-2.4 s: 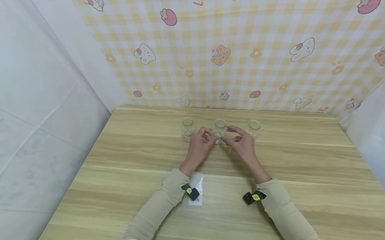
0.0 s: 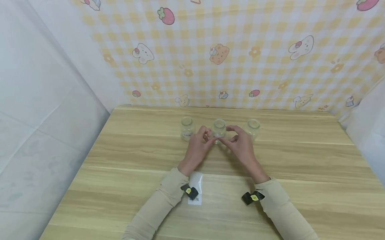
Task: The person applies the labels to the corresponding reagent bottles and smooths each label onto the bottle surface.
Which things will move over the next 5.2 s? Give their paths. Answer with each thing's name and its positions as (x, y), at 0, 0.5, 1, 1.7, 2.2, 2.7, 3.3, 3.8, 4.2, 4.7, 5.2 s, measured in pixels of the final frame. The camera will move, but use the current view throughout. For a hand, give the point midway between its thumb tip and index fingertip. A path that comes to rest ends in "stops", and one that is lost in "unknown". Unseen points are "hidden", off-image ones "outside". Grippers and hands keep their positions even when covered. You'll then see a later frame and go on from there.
small white printed label: (194, 200) (194, 200) (194, 200) (194, 200) (194, 200) (194, 200) (196, 201) (210, 184) (226, 192) (236, 180) (235, 180)
white label backing strip: (196, 188) (196, 188) (196, 188) (196, 188) (196, 188) (196, 188) (197, 190) (210, 167) (227, 170) (243, 171) (242, 171)
left hand: (211, 138) (209, 137) (210, 139) (210, 140) (210, 139) (199, 157) (198, 183) (211, 162) (227, 156) (234, 175) (232, 174)
right hand: (221, 134) (224, 134) (224, 134) (223, 133) (226, 133) (225, 145) (227, 164) (227, 164) (229, 182) (243, 176) (243, 175)

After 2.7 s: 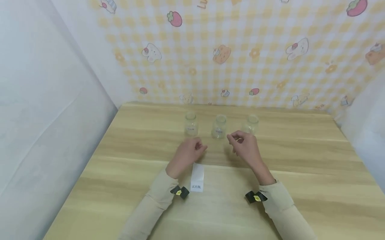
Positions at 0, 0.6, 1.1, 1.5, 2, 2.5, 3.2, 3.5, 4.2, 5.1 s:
small white printed label: (197, 187) (199, 188) (212, 170) (227, 173) (235, 161) (234, 161) (235, 163) (236, 162) (232, 158) (232, 155)
white label backing strip: (197, 177) (200, 178) (212, 155) (228, 155) (241, 154) (240, 153) (240, 152) (240, 152) (223, 168) (218, 189)
left hand: (202, 149) (201, 172) (213, 152) (228, 143) (234, 159) (231, 158) (229, 161) (229, 161) (225, 157) (226, 153)
right hand: (226, 138) (228, 154) (228, 153) (229, 166) (241, 160) (241, 159) (240, 158) (241, 157) (224, 170) (239, 157)

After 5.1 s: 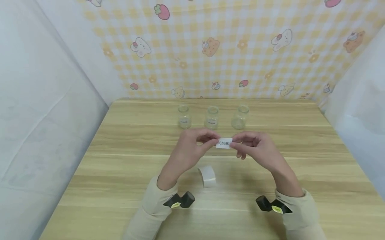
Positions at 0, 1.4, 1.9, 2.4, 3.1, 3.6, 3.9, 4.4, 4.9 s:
small white printed label: (224, 143) (242, 133) (243, 126) stops
left hand: (218, 142) (236, 133) (237, 127) stops
right hand: (230, 145) (245, 135) (245, 128) stops

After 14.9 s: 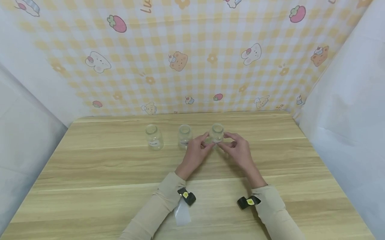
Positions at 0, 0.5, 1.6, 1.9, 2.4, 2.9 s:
left hand: (210, 138) (209, 137) (210, 138) (209, 138) (208, 140) (206, 153)
right hand: (219, 139) (222, 139) (219, 140) (220, 139) (223, 140) (228, 151)

